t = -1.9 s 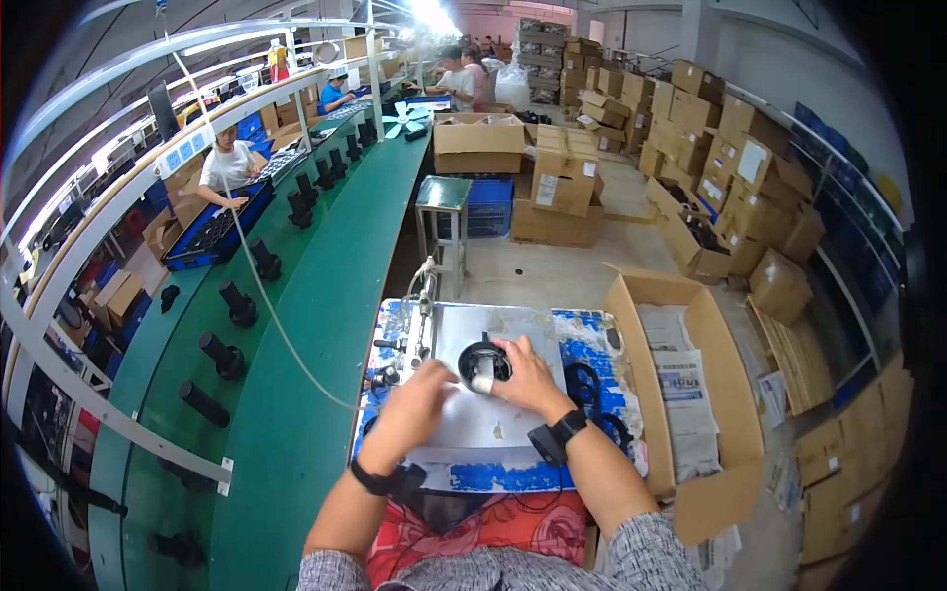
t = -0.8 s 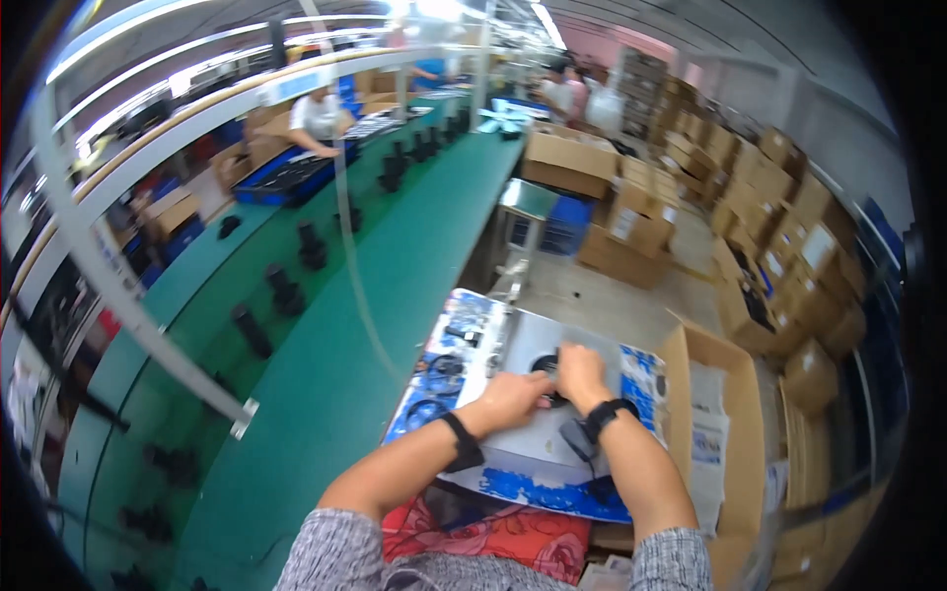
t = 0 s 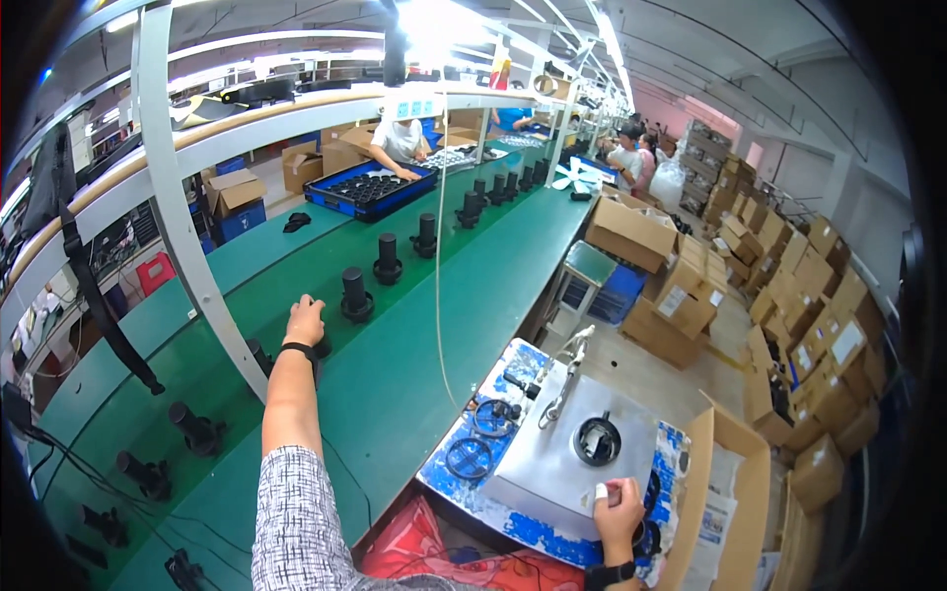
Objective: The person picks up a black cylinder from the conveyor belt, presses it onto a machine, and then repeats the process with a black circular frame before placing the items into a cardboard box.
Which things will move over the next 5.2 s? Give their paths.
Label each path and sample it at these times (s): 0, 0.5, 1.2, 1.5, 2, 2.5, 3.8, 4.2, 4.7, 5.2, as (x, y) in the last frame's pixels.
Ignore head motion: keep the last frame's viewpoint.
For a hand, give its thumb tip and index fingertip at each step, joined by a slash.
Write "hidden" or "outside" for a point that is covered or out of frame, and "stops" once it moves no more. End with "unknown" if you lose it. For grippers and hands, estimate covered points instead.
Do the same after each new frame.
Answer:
black cylinder: (315, 331) (518, 423) (646, 428) (629, 421) (623, 421) (625, 422) (623, 426) (621, 427) (621, 425) (781, 390)
black circular frame: (598, 440) (598, 440) (598, 440) (598, 440) (598, 440) (598, 440) (598, 440) (598, 440) (598, 440) (751, 378)
left hand: (326, 324)/(324, 301) (515, 451)/(527, 398) (540, 477)/(543, 469) (544, 478)/(548, 472) (549, 478)/(552, 471) (548, 480)/(552, 474) (547, 482)/(552, 477) (534, 431)/(538, 427) (514, 377)/(509, 376) (486, 465)/(491, 443)
right hand: (605, 487)/(612, 486) (536, 491)/(561, 461) (620, 428)/(638, 414) (599, 432)/(629, 417) (604, 436)/(618, 409) (600, 435)/(625, 409) (598, 436)/(621, 419) (598, 441)/(620, 422) (597, 441)/(618, 425) (771, 399)/(792, 375)

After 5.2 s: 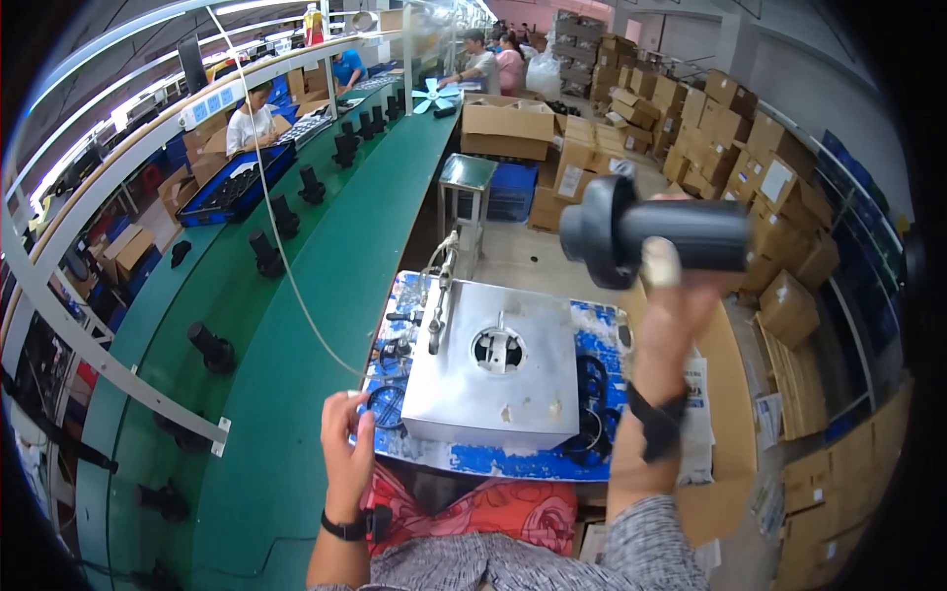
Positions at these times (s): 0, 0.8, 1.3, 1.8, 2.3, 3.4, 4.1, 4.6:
black cylinder: (673, 235) (366, 432) (167, 348) (209, 332) stops
black circular frame: (610, 232) (357, 403) (184, 366) (221, 345) stops
black circular frame: hidden hidden hidden (582, 412) (584, 398) (483, 461) (494, 351) (490, 344)
left hand: (372, 420)/(366, 396) (383, 465)/(361, 445) (192, 339)/(179, 326) (174, 333)/(158, 316) (347, 452)/(339, 430) (478, 466)/(468, 433) (488, 353)/(479, 333) (480, 346)/(471, 327)
right hand: (642, 249)/(666, 213) (407, 460)/(397, 437) (623, 462)/(622, 444) (610, 463)/(613, 456) (591, 389)/(601, 380) (501, 469)/(508, 435) (502, 359)/(517, 337) (501, 348)/(509, 323)

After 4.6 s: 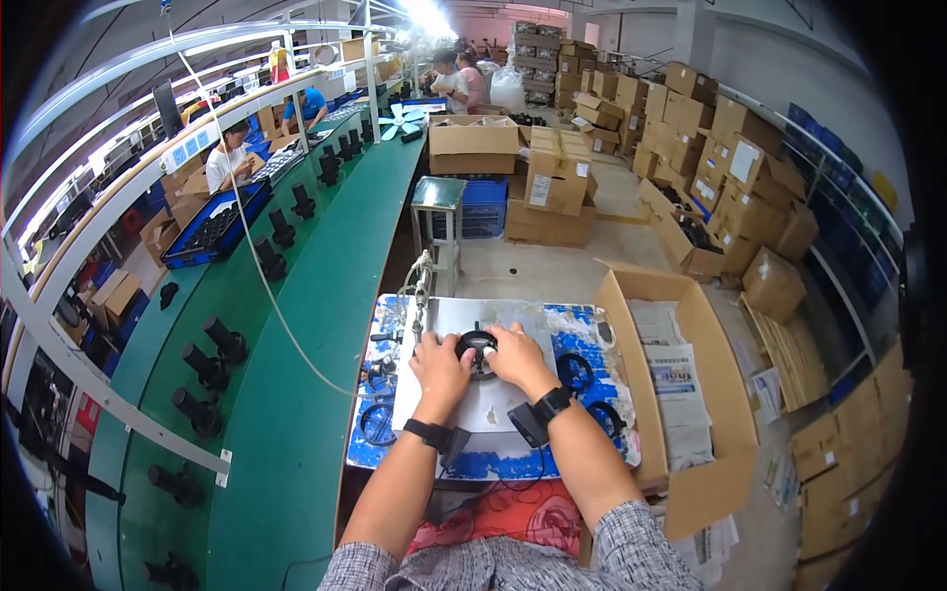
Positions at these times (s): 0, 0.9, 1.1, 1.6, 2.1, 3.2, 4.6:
black cylinder: outside outside outside outside outside outside (133, 551)
left hand: (468, 354)/(457, 337) (378, 349)/(383, 328) (380, 348)/(384, 329) (450, 378)/(451, 364) (484, 379)/(480, 366) (486, 386)/(483, 371) (142, 549)/(127, 544)
right hand: (488, 355)/(494, 330) (469, 382)/(487, 332) (470, 383)/(487, 332) (475, 371)/(487, 331) (492, 344)/(491, 329) (495, 347)/(499, 329) (532, 395)/(531, 389)

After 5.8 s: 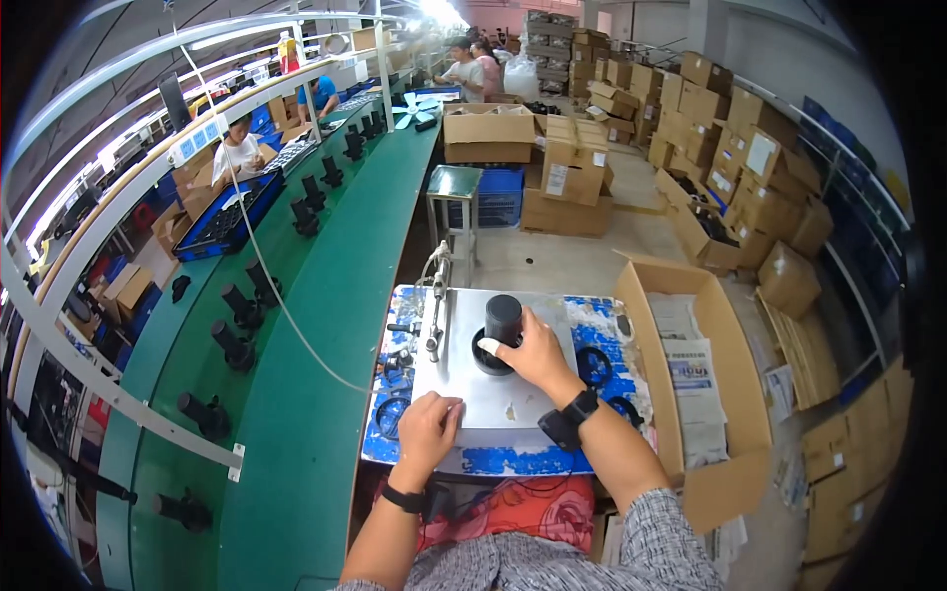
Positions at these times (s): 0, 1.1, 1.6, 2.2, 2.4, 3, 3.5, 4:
black cylinder: (502, 324) (501, 327) (500, 327) (500, 328) (574, 259) (393, 479) (181, 517) hidden
black circular frame: (496, 352) (496, 352) (496, 352) (496, 352) (530, 275) (388, 436) (203, 523) hidden
left hand: (458, 407)/(457, 406) (456, 408)/(456, 405) (396, 326)/(394, 321) (388, 333)/(379, 319) (377, 401)/(368, 380) (438, 523)/(419, 521) (185, 510)/(162, 501) (163, 497)/(142, 510)
right hand: (491, 341)/(512, 315) (496, 352)/(504, 313) (490, 347)/(509, 319) (489, 343)/(506, 321) (540, 288)/(553, 263) (413, 493)/(399, 488) (526, 475)/(524, 463) (621, 451)/(623, 443)

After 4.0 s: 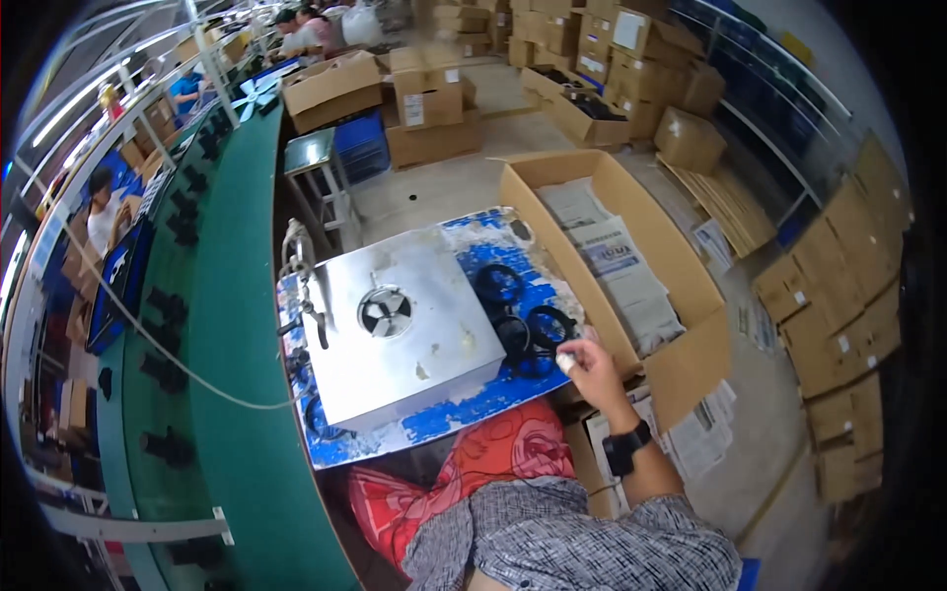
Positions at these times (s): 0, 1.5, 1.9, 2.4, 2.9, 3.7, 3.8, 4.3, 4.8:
black circular frame: (549, 327) (437, 440) (432, 435) (403, 336) (390, 301) (395, 310) (393, 311) (387, 306) (386, 305)
left hand: outside (436, 449)/(425, 428) (422, 439)/(402, 416) (396, 352)/(372, 344) (377, 306)/(359, 297) (290, 337)/(281, 318) (292, 339)/(286, 317) (378, 342)/(372, 326) (396, 338)/(389, 322)
right hand: (562, 364)/(561, 354) (451, 426)/(438, 402) (443, 431)/(439, 400) (408, 347)/(416, 311) (401, 303)/(401, 275) (396, 341)/(390, 279) (396, 342)/(388, 282) (397, 323)/(389, 277) (394, 289)/(389, 275)

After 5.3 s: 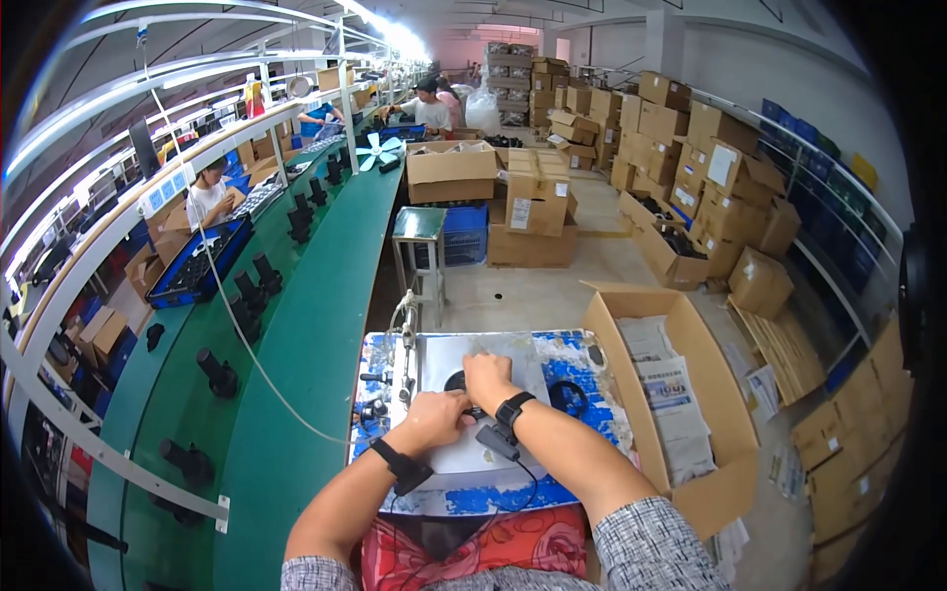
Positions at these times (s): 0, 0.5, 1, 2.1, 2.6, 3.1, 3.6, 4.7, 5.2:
black cylinder: outside outside outside (172, 579) (331, 517) (497, 360) (467, 373) stops
left hand: (471, 421)/(468, 410) (471, 415)/(474, 400) (478, 413)/(473, 402) (171, 571)/(149, 558) (374, 493)/(345, 460) (432, 439)/(428, 428) (431, 443)/(429, 434) (432, 445)/(432, 437) (401, 429)/(400, 420)
right hand: (472, 377)/(472, 369) (476, 371)/(476, 361) (480, 371)/(481, 362) (532, 435)/(542, 440) (419, 514)/(412, 474) (489, 368)/(501, 338) (462, 390)/(489, 364) (471, 396)/(480, 361) (469, 392)/(477, 360)

